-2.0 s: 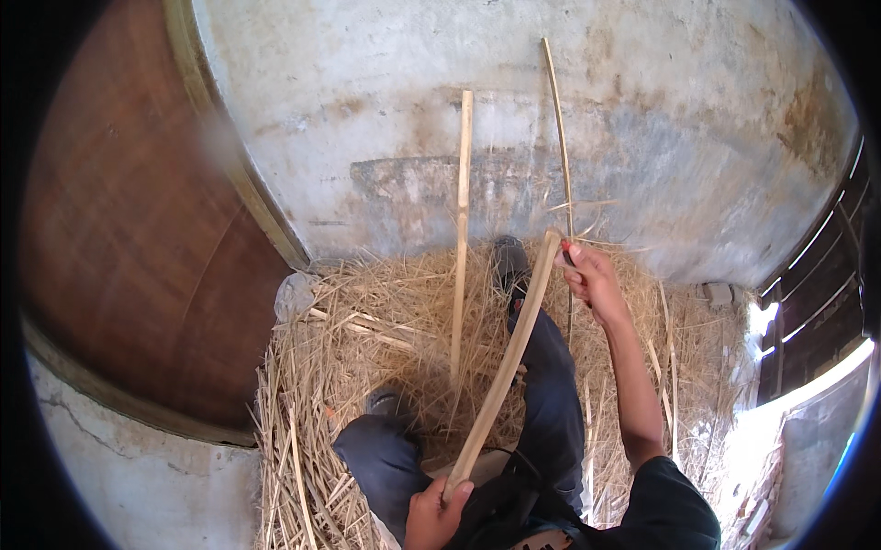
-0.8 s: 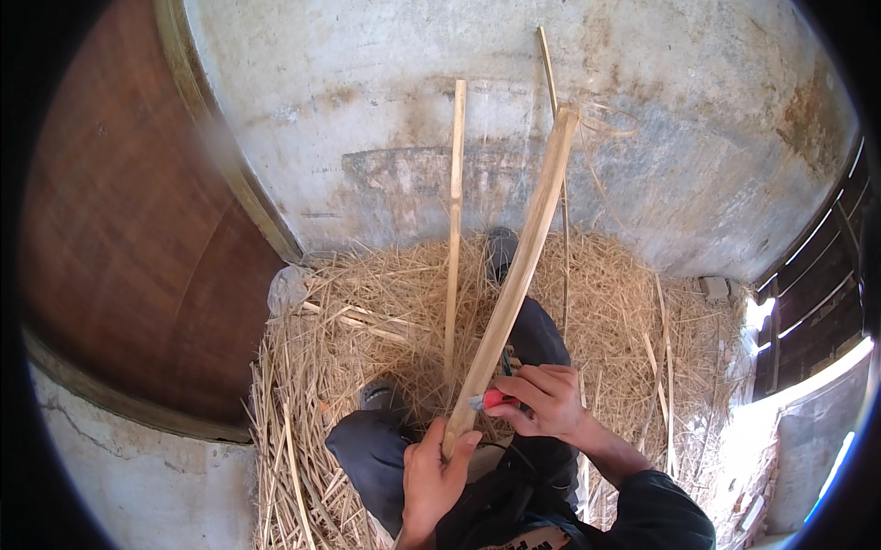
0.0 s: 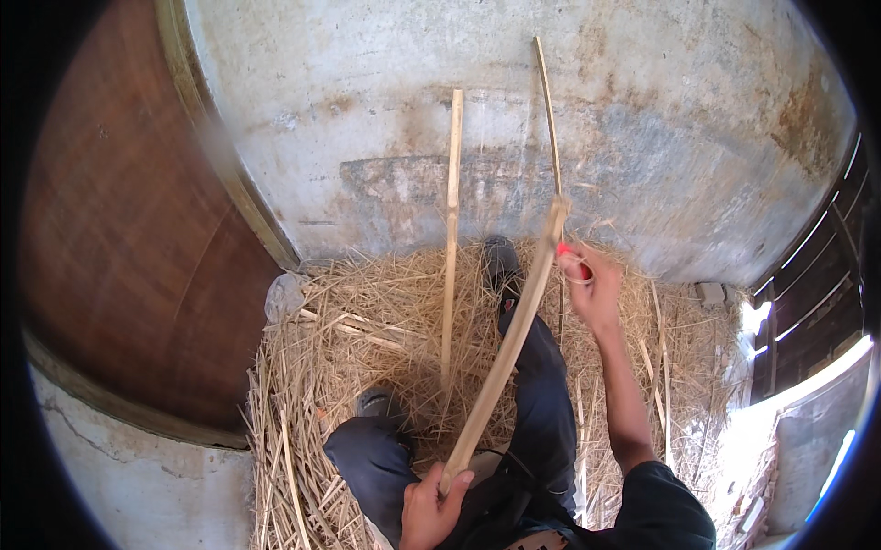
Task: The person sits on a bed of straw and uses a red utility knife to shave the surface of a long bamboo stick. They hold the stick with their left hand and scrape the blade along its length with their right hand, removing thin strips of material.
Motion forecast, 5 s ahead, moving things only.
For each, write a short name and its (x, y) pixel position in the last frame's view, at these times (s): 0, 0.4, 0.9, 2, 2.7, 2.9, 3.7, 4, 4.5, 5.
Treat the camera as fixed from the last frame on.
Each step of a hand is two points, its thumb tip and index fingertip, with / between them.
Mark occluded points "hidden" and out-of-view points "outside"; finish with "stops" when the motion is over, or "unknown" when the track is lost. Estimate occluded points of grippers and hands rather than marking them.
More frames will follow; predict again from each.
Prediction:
long split bamboo stick: (511, 349) (510, 354) (511, 300) (500, 362) (449, 322) (441, 324) (443, 373) (440, 375) (449, 376) (449, 378)
red utility knife: (573, 260) (563, 275) (507, 367) (563, 261) (538, 391) (633, 258) (560, 270) (558, 277) (561, 283) (567, 294)
left hand: (465, 471)/(457, 464) (458, 481)/(462, 479) (456, 441)/(459, 450) (455, 483)/(452, 480) (390, 459)/(374, 466) (374, 459)/(359, 464) (362, 487)/(351, 483) (353, 485)/(343, 485) (353, 492)/(342, 490) (356, 493)/(348, 490)
right hand: (556, 264)/(559, 251) (566, 252)/(545, 271) (499, 377)/(506, 360) (554, 252)/(546, 257) (525, 394)/(510, 371) (590, 258)/(599, 215) (536, 278)/(519, 258) (538, 284)/(530, 271) (564, 292)/(562, 274) (570, 298)/(558, 283)

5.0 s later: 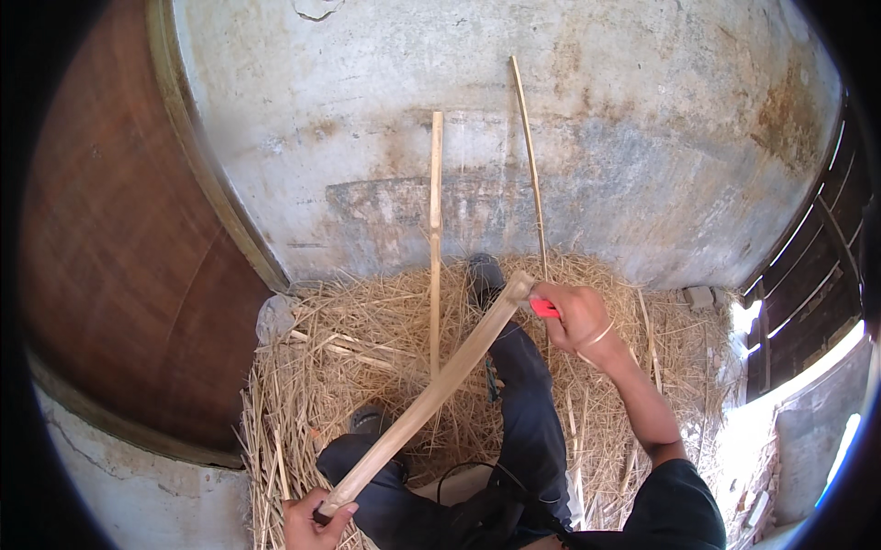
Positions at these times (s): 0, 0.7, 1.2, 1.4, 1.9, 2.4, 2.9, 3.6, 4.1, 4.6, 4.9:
long split bamboo stick: (435, 393) (425, 432) (426, 425) (421, 419) (423, 413) (415, 414) (418, 411) (454, 380) (511, 289) stops
red utility knife: (545, 308) (564, 338) (563, 335) (548, 336) (540, 333) (531, 330) (551, 325) (652, 257) (538, 393) (498, 399) (491, 406)
left hand: (349, 507)/(341, 504) (318, 516)/(300, 518) (320, 511)/(303, 511) (324, 506)/(304, 509) (334, 508)/(316, 509) (332, 507)/(316, 508) (324, 505)/(310, 507) (390, 481)/(371, 487) (462, 426)/(459, 436) (475, 430)/(455, 435) (477, 430)/(452, 435)
right hand: (548, 312)/(535, 298) (552, 356)/(551, 364) (546, 356)/(550, 363) (537, 348)/(545, 337) (534, 335)/(535, 329) (521, 332)/(516, 328) (525, 331)/(518, 334) (632, 260)/(635, 246) (528, 397)/(539, 377) (489, 414)/(494, 387) (485, 419)/(490, 393)

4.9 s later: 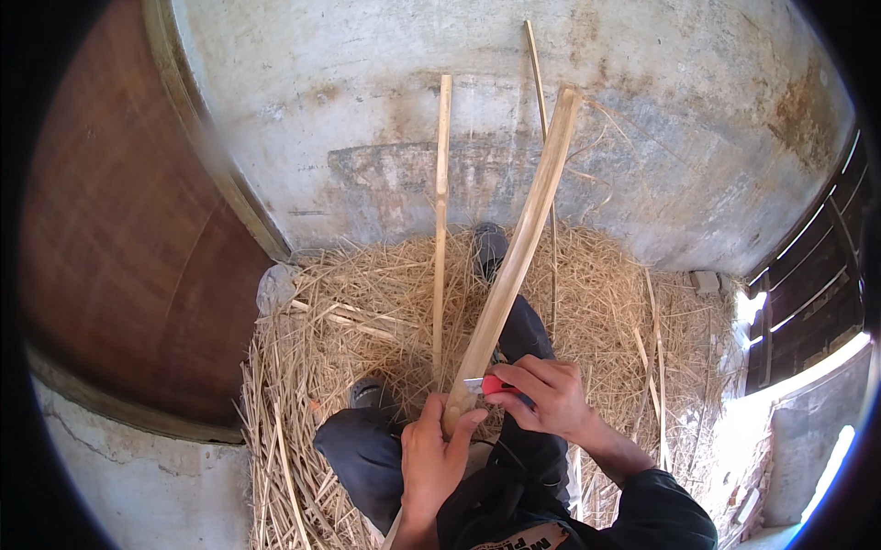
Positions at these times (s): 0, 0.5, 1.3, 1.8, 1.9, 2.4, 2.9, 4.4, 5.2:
long split bamboo stick: (519, 254) (522, 253) (518, 282) (522, 341) (518, 347) (515, 296) (526, 272) (524, 350) (521, 304)
red utility knife: (497, 385) (505, 373) (521, 347) (604, 248) (605, 246) (534, 349) (514, 373) (608, 246) (553, 318)
left hand: (480, 410)/(454, 414) (477, 411)/(457, 415) (468, 434)/(455, 437) (466, 472)/(454, 469) (463, 476)/(452, 475) (464, 438)/(458, 446) (471, 428)/(460, 434) (464, 478)/(456, 477) (481, 452)/(454, 446)
right hand: (490, 398)/(496, 371) (495, 386)/(504, 359) (513, 359)/(523, 334) (591, 243)/(591, 233) (592, 244)/(593, 237) (521, 355)/(527, 337) (500, 389)/(511, 364) (592, 243)/(591, 239) (521, 325)/(508, 310)

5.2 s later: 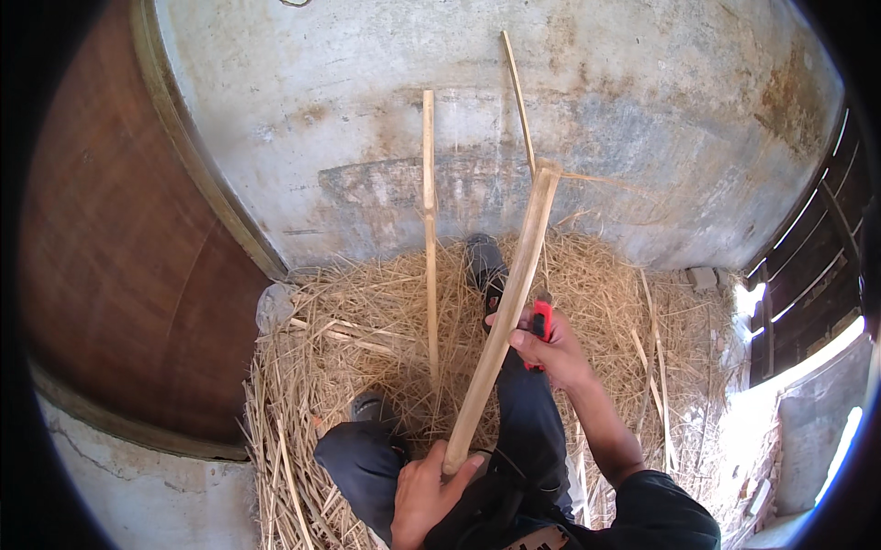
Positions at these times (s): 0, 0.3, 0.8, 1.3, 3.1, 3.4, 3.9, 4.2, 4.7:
long split bamboo stick: (508, 313) (511, 305) (506, 299) (498, 304) (485, 312) (489, 315) (490, 371) (477, 331) (501, 308)
red utility knife: (540, 326) (535, 336) (510, 386) (500, 384) (482, 402) (494, 390) (566, 280) (538, 342) (489, 405)
left hand: (476, 461)/(450, 455) (486, 426)/(471, 411) (472, 419)/(456, 406) (467, 423)/(453, 409) (459, 431)/(443, 417) (458, 433)/(442, 422) (456, 469)/(445, 454) (447, 443)/(448, 439) (456, 430)/(459, 439)
right hand: (507, 334)/(494, 320) (504, 348)/(490, 321) (498, 402)/(506, 370) (490, 397)/(498, 370) (475, 415)/(483, 389) (486, 391)/(496, 372) (551, 279)/(557, 270) (518, 350)/(525, 334) (478, 417)/(486, 391)

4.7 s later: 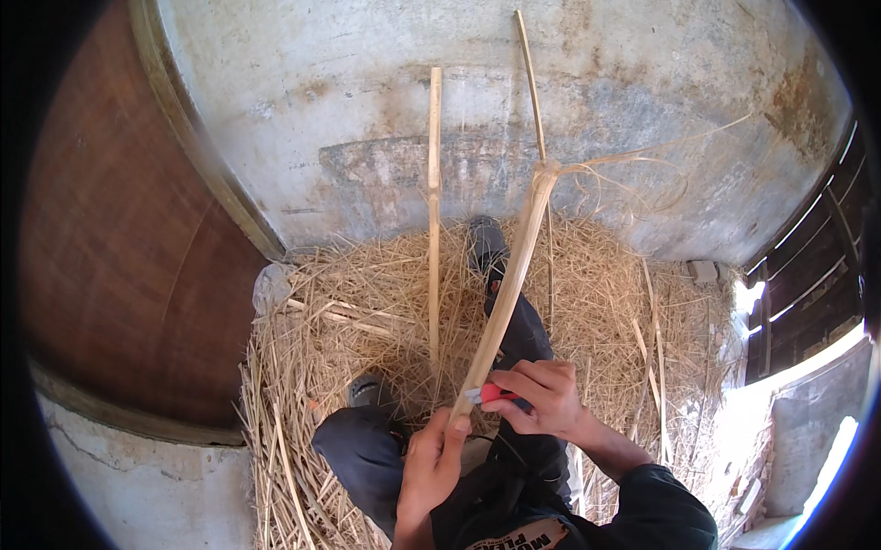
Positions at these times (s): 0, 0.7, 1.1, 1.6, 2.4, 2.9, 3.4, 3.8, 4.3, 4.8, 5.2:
long split bamboo stick: (509, 293) (506, 294) (508, 332) (507, 349) (501, 300) (496, 295) (498, 299) (496, 304) (501, 359) (501, 358) (434, 340)
red utility knife: (496, 393) (496, 388) (544, 318) (570, 280) (496, 391) (488, 392) (492, 389) (497, 385) (566, 281) (554, 299) (516, 380)
left hand: (461, 419)/(462, 427) (461, 424)/(451, 432) (463, 444)/(451, 452) (459, 460)/(451, 459) (452, 420)/(456, 429) (454, 420)/(454, 429) (456, 422)/(452, 432) (455, 430)/(453, 437) (459, 461)/(459, 458) (450, 464)/(453, 461) (403, 442)/(390, 446)
right hand: (484, 406)/(493, 379) (484, 402)/(499, 374) (522, 331)/(537, 312) (552, 275)/(560, 267) (488, 400)/(496, 376) (480, 405)/(491, 378) (484, 402)/(494, 375) (485, 399)/(500, 373) (547, 284)/(557, 271) (559, 282)/(536, 299) (492, 384)/(492, 363)

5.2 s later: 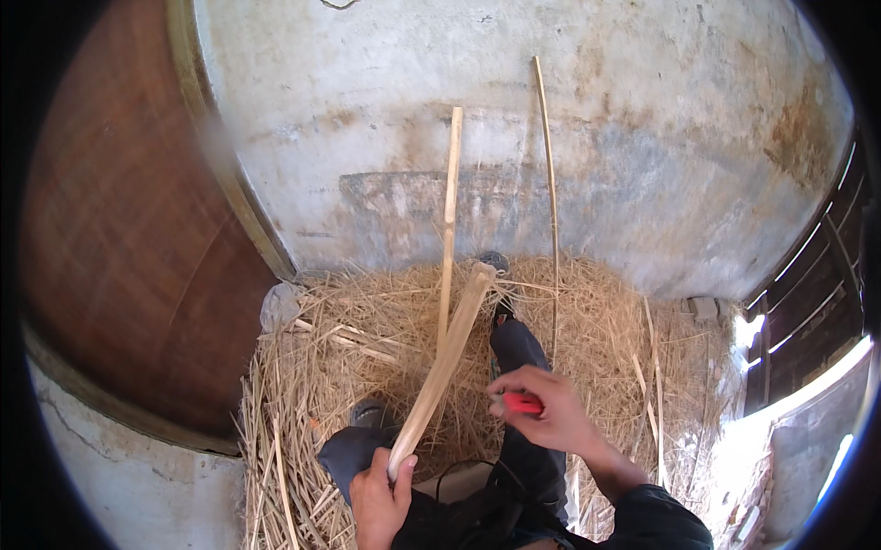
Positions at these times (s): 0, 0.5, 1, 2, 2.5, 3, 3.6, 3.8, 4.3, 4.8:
long split bamboo stick: (445, 364) (460, 380) (461, 388) (488, 373) (472, 376) (470, 390) (475, 381) (467, 391) (469, 393) (481, 377)
red utility knife: (522, 403) (536, 310) (531, 318) (559, 309) (536, 311) (550, 322) (549, 316) (545, 319) (563, 318) (560, 303)
left hand: (410, 460)/(396, 464) (423, 468)/(405, 471) (418, 472)/(402, 475) (446, 468)/(431, 472) (436, 470)/(420, 472) (421, 481)/(407, 484) (432, 476)/(421, 476) (426, 479)/(416, 478) (420, 479)/(406, 476) (430, 468)/(414, 471)
right hand: (499, 405)/(500, 387) (518, 315)/(521, 280) (521, 324)/(519, 296) (546, 302)/(556, 277) (531, 308)/(526, 287) (551, 325)/(539, 314) (550, 318)/(539, 299) (542, 321)/(535, 311) (551, 322)/(548, 311) (538, 305)/(535, 303)

